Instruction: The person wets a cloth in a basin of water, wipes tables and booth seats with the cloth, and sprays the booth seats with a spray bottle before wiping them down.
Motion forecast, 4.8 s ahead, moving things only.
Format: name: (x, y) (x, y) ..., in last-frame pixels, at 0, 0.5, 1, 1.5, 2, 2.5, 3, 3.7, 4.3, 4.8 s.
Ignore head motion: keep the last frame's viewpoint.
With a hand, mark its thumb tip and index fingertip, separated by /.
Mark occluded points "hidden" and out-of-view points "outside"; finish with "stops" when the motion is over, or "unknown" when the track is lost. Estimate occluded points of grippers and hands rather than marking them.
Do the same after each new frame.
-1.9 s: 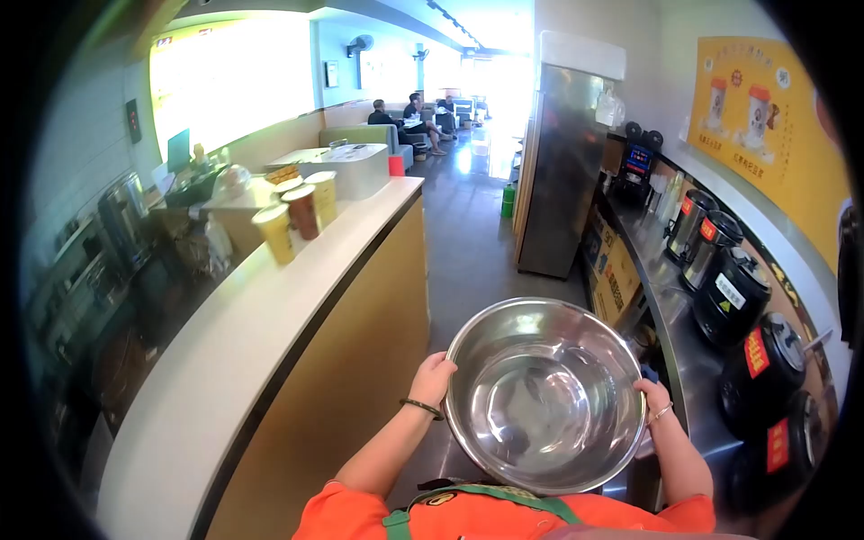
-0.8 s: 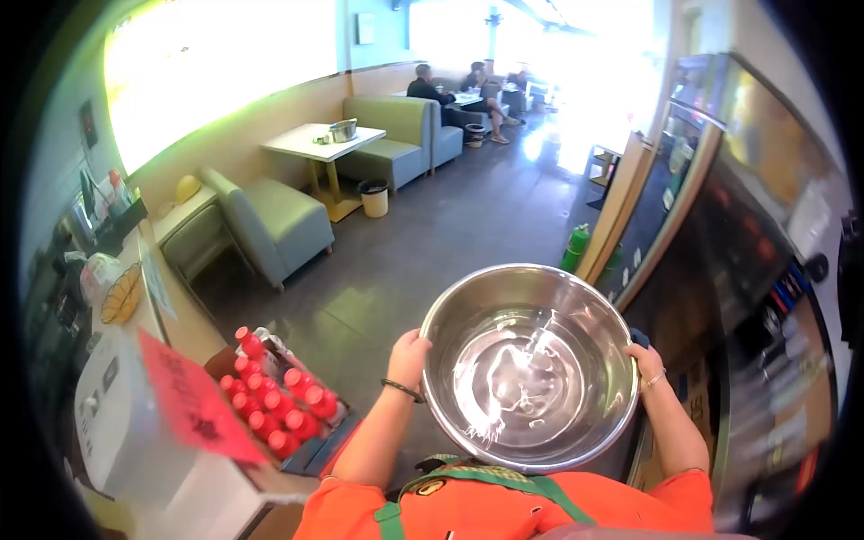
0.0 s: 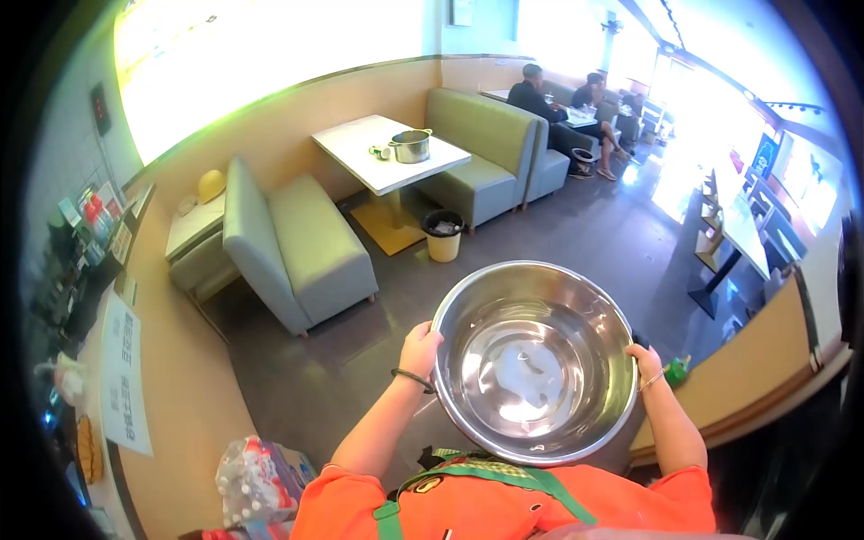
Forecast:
large stainless steel basin: (533, 362) (475, 208) (444, 170) (435, 159) (425, 152) stops
dark blue cloth: (640, 342) (541, 188) (496, 155) (478, 142) (466, 137) (458, 134) (443, 112) (417, 150) (414, 147) (405, 148)
left hand: (438, 336)/(442, 325) (415, 198)/(416, 194) (399, 164)/(401, 164) (394, 156)/(394, 157) (386, 152)/(387, 152) (382, 147)/(381, 148) (375, 167)/(368, 165) (411, 144)/(410, 155) (410, 143)/(410, 146) (405, 146)/(412, 148)
right hand: (627, 349)/(625, 341) (534, 193)/(533, 190) (490, 159)/(490, 158) (473, 146)/(473, 147) (461, 140)/(462, 141) (453, 131)/(455, 139) (442, 121)/(440, 112) (416, 153)/(415, 151) (419, 142)/(420, 143) (405, 145)/(404, 143)

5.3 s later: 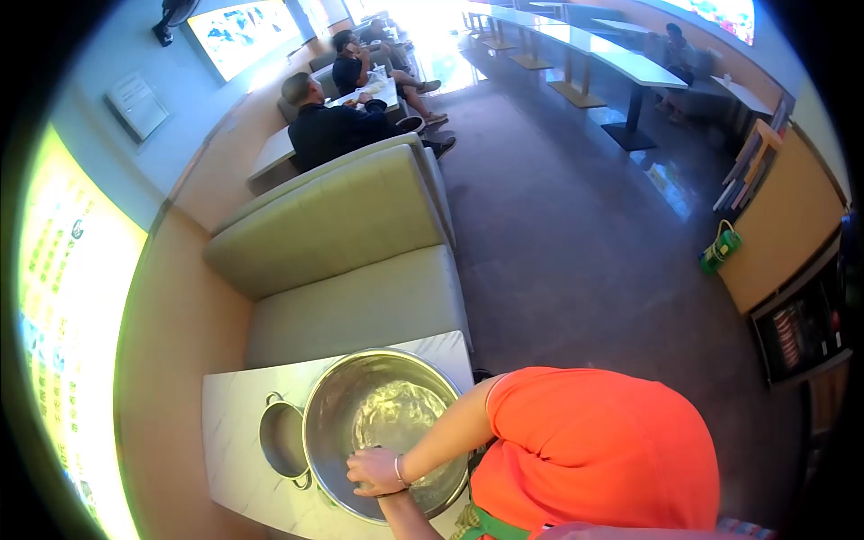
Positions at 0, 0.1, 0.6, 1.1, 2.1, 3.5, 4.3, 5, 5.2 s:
dark blue cloth: hidden hidden hidden (369, 466) (412, 396) (425, 205) (396, 224) (444, 330) (455, 348)
left hand: (352, 466)/(362, 453) (350, 465)/(359, 452) (346, 457)/(354, 443) (343, 470)/(351, 452) (409, 368)/(405, 356) (429, 243)/(426, 246) (483, 309)/(473, 317) (422, 520)/(419, 531) (361, 514)/(359, 520)
right hand: (362, 491)/(363, 479) (358, 488)/(359, 477) (351, 477)/(350, 470) (329, 455)/(334, 444) (408, 381)/(396, 366) (435, 207)/(425, 212) (384, 214)/(382, 223) (407, 324)/(417, 340) (424, 357)/(419, 351)

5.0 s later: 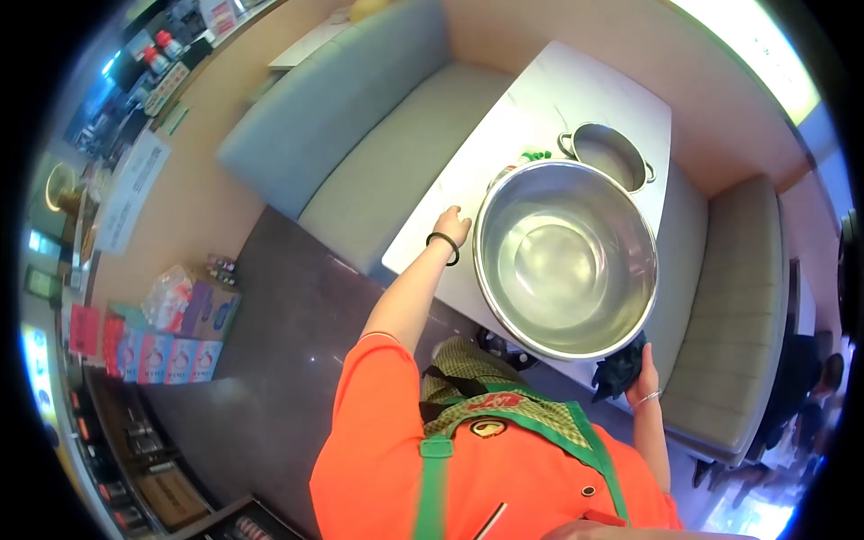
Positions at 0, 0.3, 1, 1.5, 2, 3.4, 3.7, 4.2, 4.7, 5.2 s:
large stainless steel basin: (566, 259) (563, 254) (565, 259) (555, 302) hidden outside outside outside outside outside
dark blue cloth: (618, 369) (600, 367) (540, 367) (517, 394) hidden hidden outside outside outside outside
white spray bottle with green nozzle: (520, 163) (520, 163) (495, 153) hidden hidden outside outside outside outside hidden
left hand: (468, 220)/(457, 208) (501, 172)/(493, 165) (519, 142)/(527, 158) (556, 185)/(551, 199) unknown
right hand: (647, 343)/(626, 340) (613, 336)/(616, 334) (565, 345)/(579, 354) (551, 374)/(570, 384) unknown

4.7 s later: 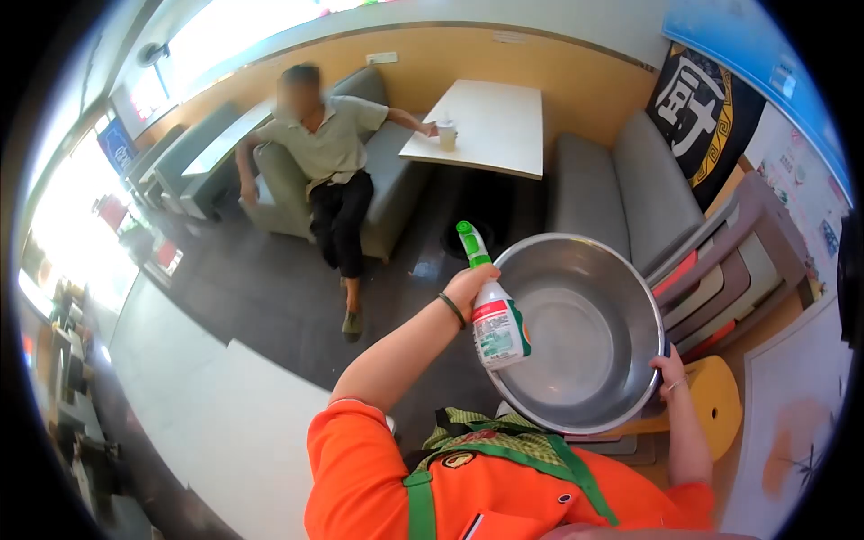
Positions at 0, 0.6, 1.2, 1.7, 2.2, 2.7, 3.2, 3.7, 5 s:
large stainless steel basin: (572, 333) (554, 194) (520, 142) (503, 128) stops
dark blue cloth: (666, 351) (622, 199) (572, 141) (557, 158) (540, 177) (449, 143) (454, 109) (439, 125) (532, 168)
white spray bottle with green nozzle: (493, 308) (498, 183) (479, 135) (465, 123) (410, 122) (377, 132) (358, 147) (357, 140) (374, 142)
left hand: (496, 267)/(495, 272) (494, 158)/(492, 165) (474, 120)/(473, 125) (459, 109)/(458, 114) (410, 111)/(409, 114) (375, 126)/(374, 124) (355, 143)/(350, 145) (359, 139)/(359, 140) (378, 141)/(380, 139)
right hand: (651, 358)/(654, 336) (614, 204)/(612, 196) (566, 145)/(565, 140) (547, 118)/(545, 126) (541, 163)/(544, 167) (439, 150)/(446, 141) (444, 109)/(451, 105) (430, 127)/(431, 126) (519, 171)/(525, 167)

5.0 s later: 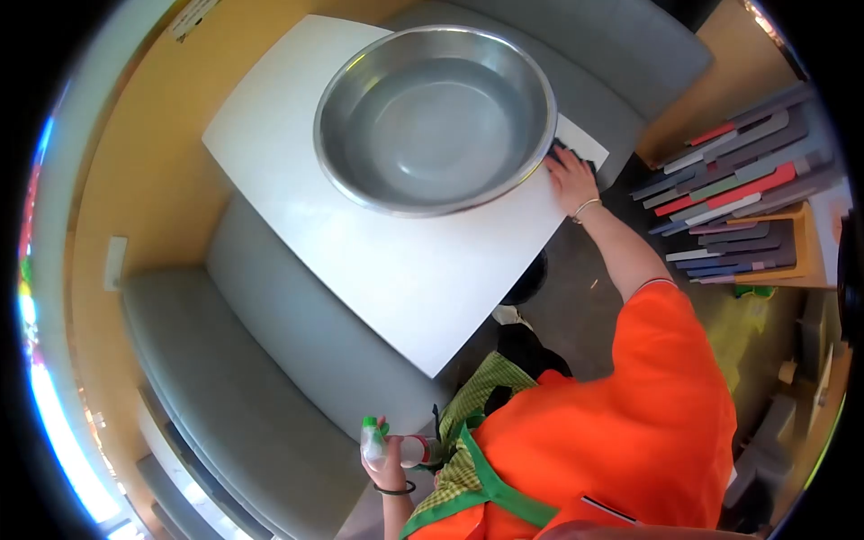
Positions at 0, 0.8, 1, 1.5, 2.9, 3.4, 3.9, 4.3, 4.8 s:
dark blue cloth: (567, 155) (548, 234) (495, 249) (490, 275) (242, 475) (281, 531) (217, 454) (180, 411) outside
white spray bottle with green nozzle: (401, 447) (483, 400) (479, 424) (548, 413) outside outside outside outside outside
left hand: (398, 440)/(378, 423) (499, 396)/(478, 380) (501, 411)/(476, 401) (558, 402)/(524, 402) outside outside outside/(259, 538) outside/(254, 539) outside
right hand: (554, 177)/(546, 158) (568, 248)/(552, 225) (519, 280)/(496, 273) (508, 290)/(486, 293) (210, 458)/(207, 454) outside (212, 453)/(208, 451) (205, 433)/(207, 430) outside

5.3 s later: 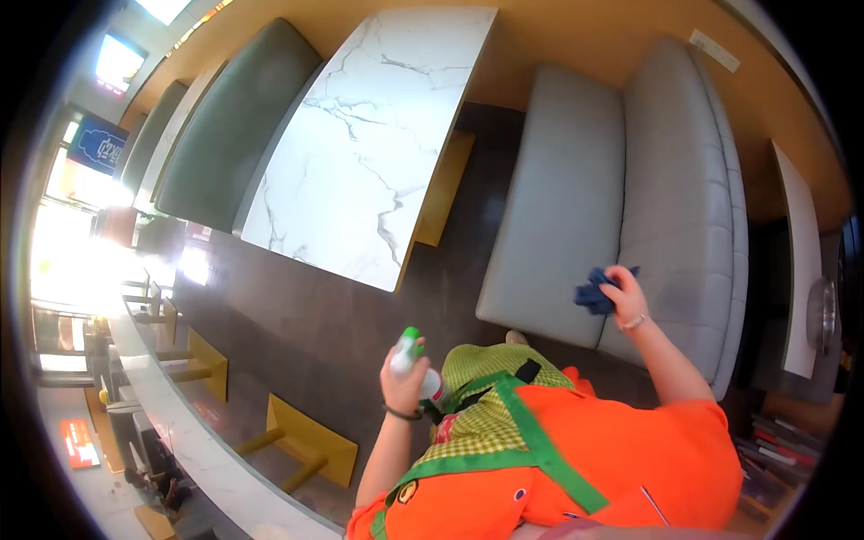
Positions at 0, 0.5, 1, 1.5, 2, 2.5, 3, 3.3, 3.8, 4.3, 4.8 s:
dark blue cloth: (599, 292) (376, 232) (443, 89) (472, 30) (389, 44) (338, 164) (314, 244) (328, 205) (350, 50) (473, 14) (384, 138)
white spray bottle with green nozzle: (414, 367) (319, 346) (311, 278) (309, 183) (321, 176) (309, 225) (333, 311) (320, 272) (330, 145) (337, 139) (289, 293)
left hand: (423, 360)/(411, 337) (317, 335)/(308, 320) (309, 266)/(299, 258) (323, 186)/(316, 184) (324, 174)/(317, 175) (303, 225)/(292, 228) (319, 319)/(305, 328) (303, 278)/(289, 289) (317, 145)/(305, 156) (325, 137)/(318, 144) (274, 295)/(259, 294)
right hand: (601, 289)/(602, 276) (384, 255)/(369, 246) (432, 82)/(437, 70) (462, 19)/(470, 15) (382, 51)/(371, 49) (335, 176)/(323, 179) (310, 237)/(294, 248) (325, 223)/(313, 229) (341, 53)/(333, 51) (475, 16)/(471, 12) (384, 148)/(373, 142)

